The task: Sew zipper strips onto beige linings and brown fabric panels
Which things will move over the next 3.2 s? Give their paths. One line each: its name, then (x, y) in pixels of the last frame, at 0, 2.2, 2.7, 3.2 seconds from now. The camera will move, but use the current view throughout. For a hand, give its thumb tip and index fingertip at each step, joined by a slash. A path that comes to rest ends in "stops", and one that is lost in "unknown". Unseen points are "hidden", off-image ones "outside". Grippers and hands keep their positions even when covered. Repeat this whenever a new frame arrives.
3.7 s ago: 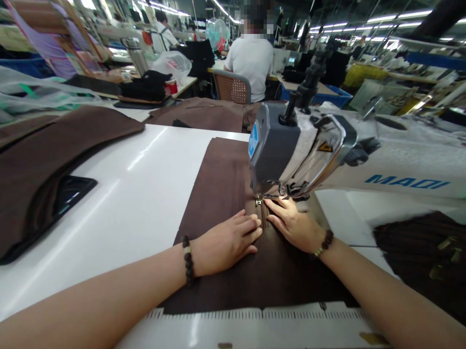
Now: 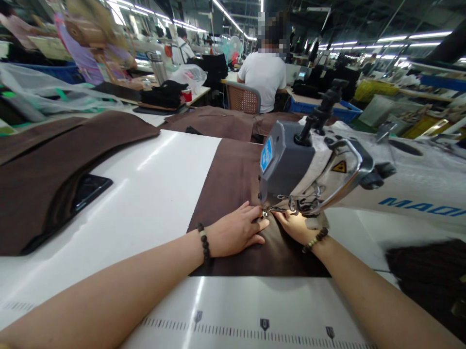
brown fabric panel with zipper and beige lining: (268, 211) (321, 234) (324, 237) (324, 239)
left hand: (267, 241)/(270, 225) (260, 257)/(267, 235) (258, 236)/(260, 228) (262, 235)/(259, 238)

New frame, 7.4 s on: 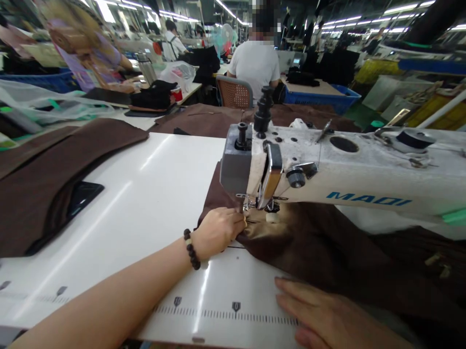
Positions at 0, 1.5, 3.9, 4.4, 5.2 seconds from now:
left hand: (248, 226)/(243, 231) (254, 252)/(247, 217) (254, 249)/(249, 214) stops
right hand: (300, 332)/(282, 314) (259, 230)/(251, 214) unknown

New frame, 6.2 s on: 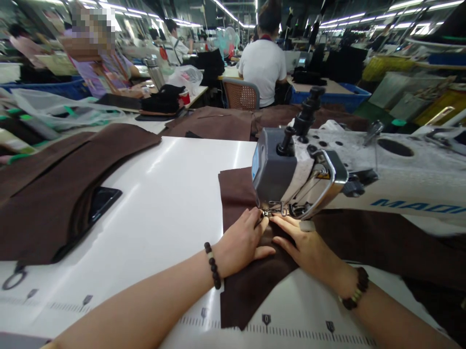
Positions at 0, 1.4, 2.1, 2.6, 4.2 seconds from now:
brown fabric panel with zipper and beige lining: (320, 232) (322, 232) (320, 231) (321, 231) (307, 286)
left hand: (276, 255)/(271, 219) (274, 257)/(272, 222) (273, 251)/(274, 221) (272, 250)/(273, 222) (255, 229)/(258, 226)
right hand: (277, 236)/(270, 217) (275, 234)/(270, 217) (275, 230)/(270, 217) (275, 230)/(269, 216) (304, 249)/(286, 241)

